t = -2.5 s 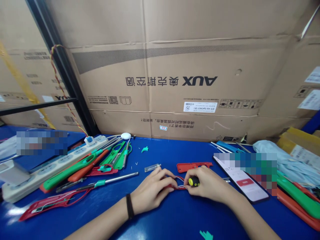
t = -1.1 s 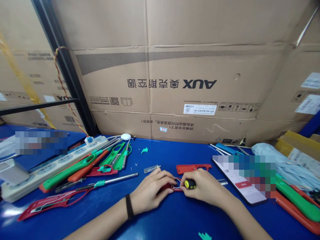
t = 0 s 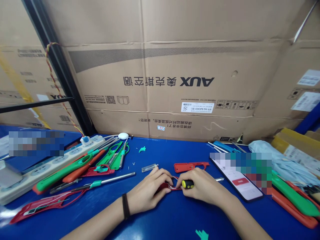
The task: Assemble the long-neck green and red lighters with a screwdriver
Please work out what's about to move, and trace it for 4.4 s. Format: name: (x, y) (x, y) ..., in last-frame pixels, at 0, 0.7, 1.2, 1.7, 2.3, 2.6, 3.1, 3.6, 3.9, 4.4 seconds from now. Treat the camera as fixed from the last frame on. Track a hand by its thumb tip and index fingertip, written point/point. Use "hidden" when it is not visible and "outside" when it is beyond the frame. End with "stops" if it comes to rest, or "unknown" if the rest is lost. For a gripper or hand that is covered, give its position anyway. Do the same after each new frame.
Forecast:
black and yellow screwdriver: (189, 184) (187, 186) (187, 188) (193, 189) (197, 197) (194, 190) (194, 190) (191, 192) (190, 192) (193, 190)
clear lighter gas tank: (150, 167) (150, 167) (150, 167) (150, 167) (150, 167) (150, 167) (150, 167) (149, 169) (159, 173) (164, 182)
left hand: (169, 189)/(173, 189) (170, 190)/(173, 191) (170, 191)/(172, 193) (170, 193)/(169, 193) (169, 192)/(171, 192) (167, 193)/(173, 192) (169, 193)/(177, 193) (154, 169)/(151, 166) (162, 176)/(163, 173) (166, 184)/(169, 181)
right hand: (189, 190)/(178, 189) (186, 193)/(175, 191) (184, 191)/(175, 192) (193, 194)/(186, 195) (187, 196)/(179, 197) (184, 189)/(181, 187) (186, 188)/(184, 189) (182, 191)/(177, 191) (181, 188)/(176, 190) (182, 186)/(177, 187)

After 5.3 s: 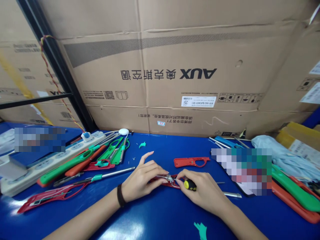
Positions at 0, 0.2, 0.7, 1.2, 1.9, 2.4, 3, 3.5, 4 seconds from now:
left hand: (166, 180)/(170, 176) (166, 180)/(171, 176) (167, 180)/(171, 176) (168, 181)/(171, 177) (167, 182)/(172, 178) (167, 183)/(172, 178) (164, 184)/(167, 180) (159, 180)/(163, 176) (164, 190)/(165, 179)
right hand: (181, 181)/(177, 182) (181, 181)/(178, 183) (181, 182)/(177, 182) (180, 183)/(177, 184) (182, 185)/(175, 186) (179, 183)/(174, 183) (180, 188)/(177, 177) stops

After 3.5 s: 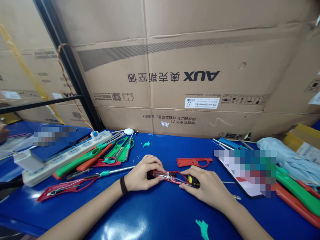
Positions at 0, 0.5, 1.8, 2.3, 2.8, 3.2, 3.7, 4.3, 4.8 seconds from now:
black and yellow screwdriver: (194, 182) (192, 184) (190, 191) (208, 175) (217, 202) (204, 206) (200, 194) (194, 193) (199, 194)
open red lighter body with metal neck: (174, 179) (175, 181) (173, 185) (175, 182) stops
clear lighter gas tank: (162, 175) (166, 179) (166, 184) (165, 179) (165, 180) (165, 180) (165, 180) (164, 179) hidden
green plastic trigger: (202, 227) (202, 227) (202, 227) (202, 227) (202, 227) (190, 215) (185, 200) (182, 196) (180, 196)
left hand: (162, 177)/(166, 174) (167, 187)/(168, 177) (167, 191)/(174, 187) (163, 184)/(169, 181) (167, 187)/(174, 179) (168, 190)/(176, 179) (168, 183)/(176, 178) (168, 183)/(175, 178) (170, 187)/(178, 182)
right hand: (182, 185)/(180, 175) (181, 184)/(179, 180) (183, 188)/(178, 190) (198, 168)/(193, 167) (211, 220)/(200, 199) (204, 227)/(193, 214) (189, 202)/(192, 199) (183, 213)/(187, 196) (188, 201)/(189, 196)

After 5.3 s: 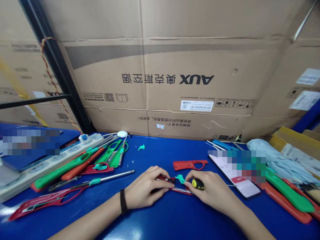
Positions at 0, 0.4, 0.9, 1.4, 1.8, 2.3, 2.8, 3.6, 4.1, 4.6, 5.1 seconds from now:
black and yellow screwdriver: (198, 184) (196, 185) (194, 185) (191, 187) (191, 187) (191, 189) (193, 187) (191, 189) (190, 191) (191, 188) (192, 189)
green plastic trigger: (181, 179) (178, 181) (176, 181) (174, 182) (174, 182) (174, 182) (175, 184) (174, 185) stops
left hand: (166, 189)/(176, 187) (165, 187)/(174, 185) (164, 187)/(172, 185) (168, 189)/(171, 188) (167, 189)/(172, 189) (167, 189)/(170, 192) (168, 191)/(175, 192) (168, 190)/(173, 192) (168, 191)/(170, 182) (169, 192)/(172, 186) (168, 192)/(175, 182)
right hand: (187, 183)/(185, 184) (186, 185)/(183, 188) (184, 184)/(181, 186) (182, 184)/(180, 188) (183, 184)/(179, 188) (189, 189)/(181, 190) (191, 188)/(179, 187) (188, 189)/(182, 191) (187, 189)/(181, 192) (188, 186)/(180, 189) (189, 189)/(181, 190)

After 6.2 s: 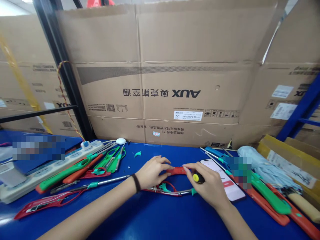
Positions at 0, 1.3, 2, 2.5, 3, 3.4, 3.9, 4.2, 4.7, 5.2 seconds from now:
black and yellow screwdriver: (199, 178) (196, 193) (196, 198) (195, 198) (194, 199) (193, 197) (193, 197) (193, 199) stops
red lighter casing half: (179, 171) (158, 166) (161, 165) stops
left hand: (169, 177)/(174, 172) (155, 168)/(151, 162) (166, 196)/(172, 191) (163, 195)/(173, 194) (162, 195)/(173, 195) (162, 198)/(173, 197) (163, 199)/(173, 197) (166, 197)/(167, 194) (167, 195)/(170, 193) (166, 196)/(173, 194)
right hand: (188, 171)/(184, 169) (190, 196)/(189, 196) (188, 197)/(185, 197) (190, 196)/(183, 197) (192, 197)/(184, 196) (193, 198)/(185, 196) (190, 196)/(183, 198) (191, 197)/(186, 201) (191, 197)/(185, 201) (188, 199)/(182, 201)

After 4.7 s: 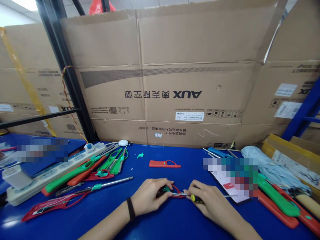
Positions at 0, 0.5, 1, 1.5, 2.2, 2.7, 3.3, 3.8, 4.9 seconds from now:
black and yellow screwdriver: (198, 199) (198, 201) (199, 203) (198, 204) (199, 210) (200, 206) (198, 209) (200, 210) (194, 205)
left hand: (171, 194)/(174, 192) (170, 195)/(177, 193) (169, 195)/(176, 195) (167, 195)/(177, 196) (166, 195)/(177, 197) (165, 196)/(177, 197) (166, 195)/(177, 197) (166, 196)/(176, 197) (168, 201)/(176, 198)
right hand: (196, 197)/(189, 201) (192, 198)/(186, 200) (192, 199)/(185, 200) (196, 200)/(189, 205) (205, 206)/(184, 201) (205, 202)/(183, 196) (203, 205)/(182, 200) (207, 206)/(182, 201) (195, 206)/(187, 207)

